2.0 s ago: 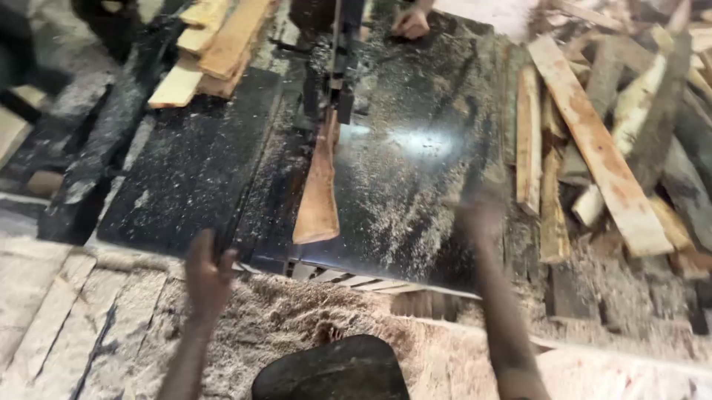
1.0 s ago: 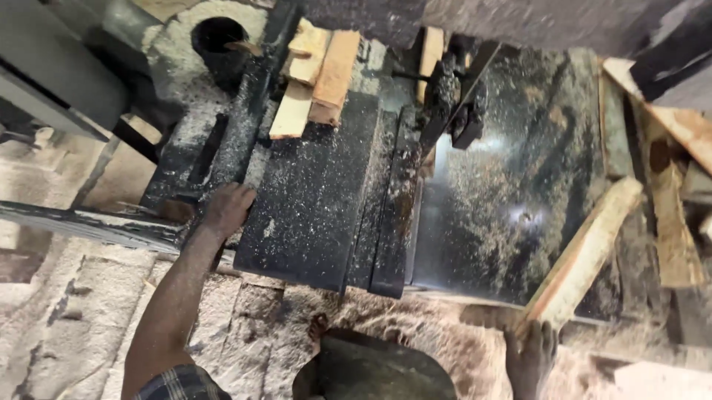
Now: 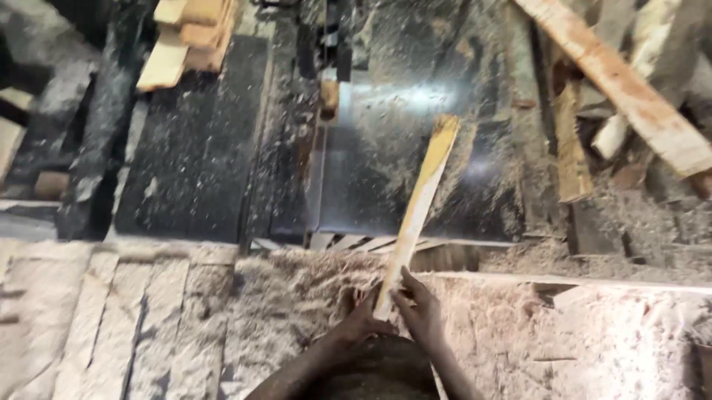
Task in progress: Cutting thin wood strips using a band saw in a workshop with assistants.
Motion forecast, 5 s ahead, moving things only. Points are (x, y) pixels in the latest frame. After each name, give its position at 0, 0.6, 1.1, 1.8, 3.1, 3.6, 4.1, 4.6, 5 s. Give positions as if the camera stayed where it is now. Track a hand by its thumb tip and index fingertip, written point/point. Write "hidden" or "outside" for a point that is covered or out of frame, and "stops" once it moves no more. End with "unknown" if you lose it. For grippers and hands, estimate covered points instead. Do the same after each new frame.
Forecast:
pale yellow-edged wood strip: (417, 213) (323, 305) (306, 211) (316, 153) (335, 103) hidden hidden hidden hidden
long orange-patched plank: (617, 83) (617, 83) (617, 83) (617, 83) (617, 83) (422, 235) (313, 255) (311, 212) (312, 198)
left hand: (396, 330)/(399, 285) (232, 359)/(153, 335) (330, 313)/(310, 283) (337, 224)/(300, 197) (381, 263)/(365, 235) (375, 338)/(370, 336) unknown
right hand: (396, 296)/(411, 266) (330, 346)/(342, 288) (285, 256)/(320, 210) (300, 168)/(330, 144) (587, 141)/(611, 130) (405, 330)/(416, 297) (291, 313)/(320, 261) (291, 227)/(318, 197) (297, 232)/(321, 210)

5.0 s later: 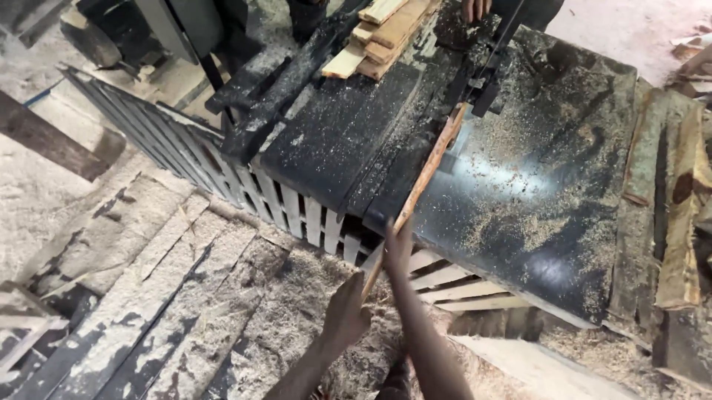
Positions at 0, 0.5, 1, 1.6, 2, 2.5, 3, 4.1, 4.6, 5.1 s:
long orange-patched plank: (416, 194) (437, 151) (434, 155) hidden hidden hidden hidden hidden hidden hidden
knotty tapered wood strip: (682, 200) (682, 200) (682, 200) (528, 246) (402, 274) (403, 220) (436, 155) (440, 136) hidden hidden
short grey-brown bark slab: outside outside outside outside outside outside outside outside (565, 226) (540, 220)
left hand: (363, 303)/(358, 269) (396, 242)/(388, 216) (402, 227)/(385, 196) (445, 342)/(438, 312) outside/(342, 360) (344, 350)/(346, 309) (406, 230)/(396, 204) (406, 206)/(386, 184) (293, 135)/(297, 121) (281, 121)/(293, 117)
right hand: (389, 219)/(414, 212) (400, 205)/(413, 191) (557, 214)/(572, 212) (436, 337)/(461, 322) (362, 326)/(409, 307) (364, 254)/(416, 248) (411, 164)/(453, 164) (639, 204)/(687, 202) (513, 294)/(554, 296) (494, 293)/(541, 304)

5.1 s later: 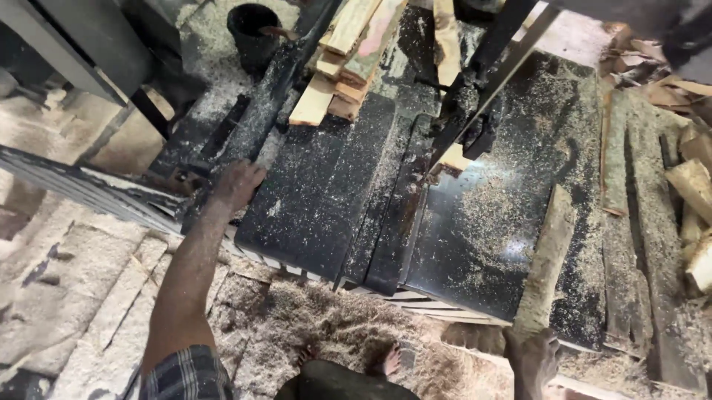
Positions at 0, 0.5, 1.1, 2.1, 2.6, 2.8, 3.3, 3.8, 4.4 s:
short grey-brown bark slab: (545, 263) (553, 254) (491, 302) (427, 189) (426, 214) (436, 168) (430, 164) hidden hidden
long dark pointed bark slab: outside outside outside outside outside outside outside (613, 280) (402, 277)
left hand: (250, 178)/(263, 171) (287, 209)/(281, 195) outside/(452, 391) (419, 275)/(399, 246) (407, 259)/(408, 253) (416, 198)/(420, 195) (401, 267)/(382, 231) (502, 369)/(476, 326) outside
right hand: (503, 330)/(548, 335) (505, 306)/(552, 292) (440, 351)/(478, 327) (393, 214)/(427, 198) (417, 264)/(421, 247) (433, 208)/(428, 194) (676, 249)/outside (552, 349)/(550, 333) (362, 383)/(409, 326)

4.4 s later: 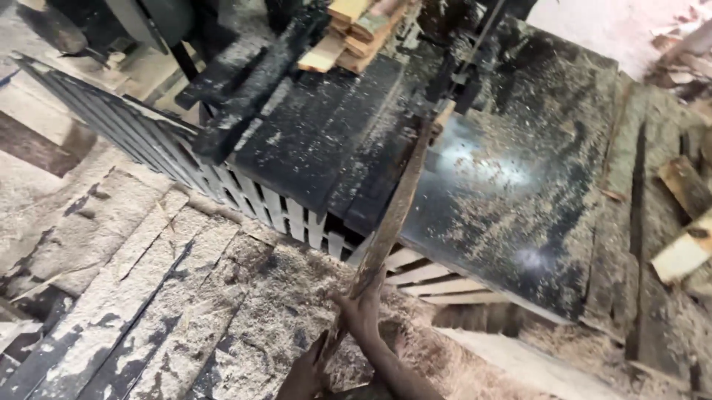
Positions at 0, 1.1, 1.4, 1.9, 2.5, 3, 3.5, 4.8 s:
long dark pointed bark slab: (389, 228) (418, 153) (421, 149) (431, 137) hidden hidden hidden hidden
cream wood slab with dark knot: (685, 250) (685, 250) (685, 250) (685, 250) (674, 230) (410, 246) (411, 159) (432, 123)
left hand: (327, 376)/(326, 335) (383, 236)/(375, 201) (380, 224)/(379, 196) (414, 182)/(401, 158) (471, 286)/(458, 264) (363, 315)/(377, 333) (369, 261)/(365, 222) (405, 186)/(394, 148)
right hand: (328, 293)/(382, 258) (395, 180)/(421, 171) (386, 213)/(401, 198) (461, 178)/(480, 158) (568, 274)/(611, 277) (373, 309)/(411, 279) (375, 198)/(405, 185) (422, 157)/(434, 152)

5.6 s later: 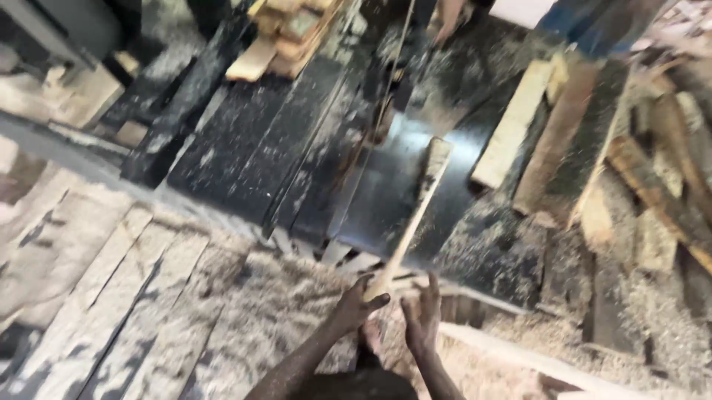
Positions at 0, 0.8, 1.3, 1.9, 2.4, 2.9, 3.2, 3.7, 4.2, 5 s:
short thin bark-backed strip: (409, 222) (356, 167) (363, 151) (372, 128) (380, 122) hidden hidden hidden hidden hidden
pale flat board with orange edge: (512, 122) (512, 122) (512, 122) (512, 122) (491, 142) (353, 287) (312, 230) (324, 154) (336, 151) (381, 124)
left hand: (386, 299)/(369, 274) (319, 278)/(312, 248) (338, 239)/(331, 215) (359, 150)/(358, 137) (431, 245)/(430, 223) (325, 341)/(346, 353) (307, 308)/(305, 280) (329, 260)/(316, 229) (346, 227)/(339, 196) (348, 193)/(335, 175)
right hand: (403, 295)/(413, 280) (320, 212)/(340, 195) (339, 193)/(346, 191) (395, 154)/(411, 147) (454, 199)/(486, 186) (341, 317)/(366, 291) (310, 257)/(354, 231) (321, 217)/(357, 197) (345, 190)/(361, 175) (474, 176)/(518, 156)

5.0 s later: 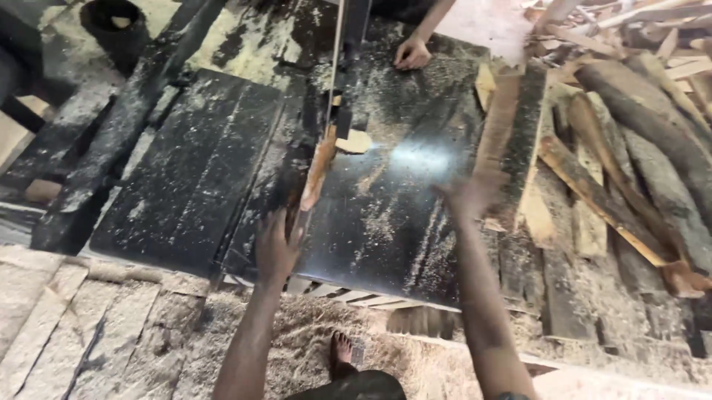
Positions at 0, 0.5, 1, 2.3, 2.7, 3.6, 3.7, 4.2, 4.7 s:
thick dark bark slab: (523, 144) (463, 219) (355, 335) (304, 225) (308, 218) (323, 157) (324, 168) (326, 153) hidden
flat reddish-brown bark slab: (495, 133) (495, 133) (495, 133) (495, 133) (495, 133) (495, 133) (495, 133) (409, 219) (284, 326)
left hand: (301, 228)/(285, 212) (369, 347)/(356, 312) outside (293, 321)/(270, 276) (284, 322)/(271, 278) (315, 205)/(305, 165) (323, 217)/(301, 165) (348, 322)/(320, 285) (284, 387)/(289, 371)
right hand: (422, 194)/(459, 170) (416, 301)/(450, 274) (302, 399)/(353, 351) (283, 249)/(315, 214) (281, 293)/(308, 268) (322, 183)/(338, 164) (341, 182)/(364, 163) (372, 276)/(413, 253) (276, 333)/(313, 302)

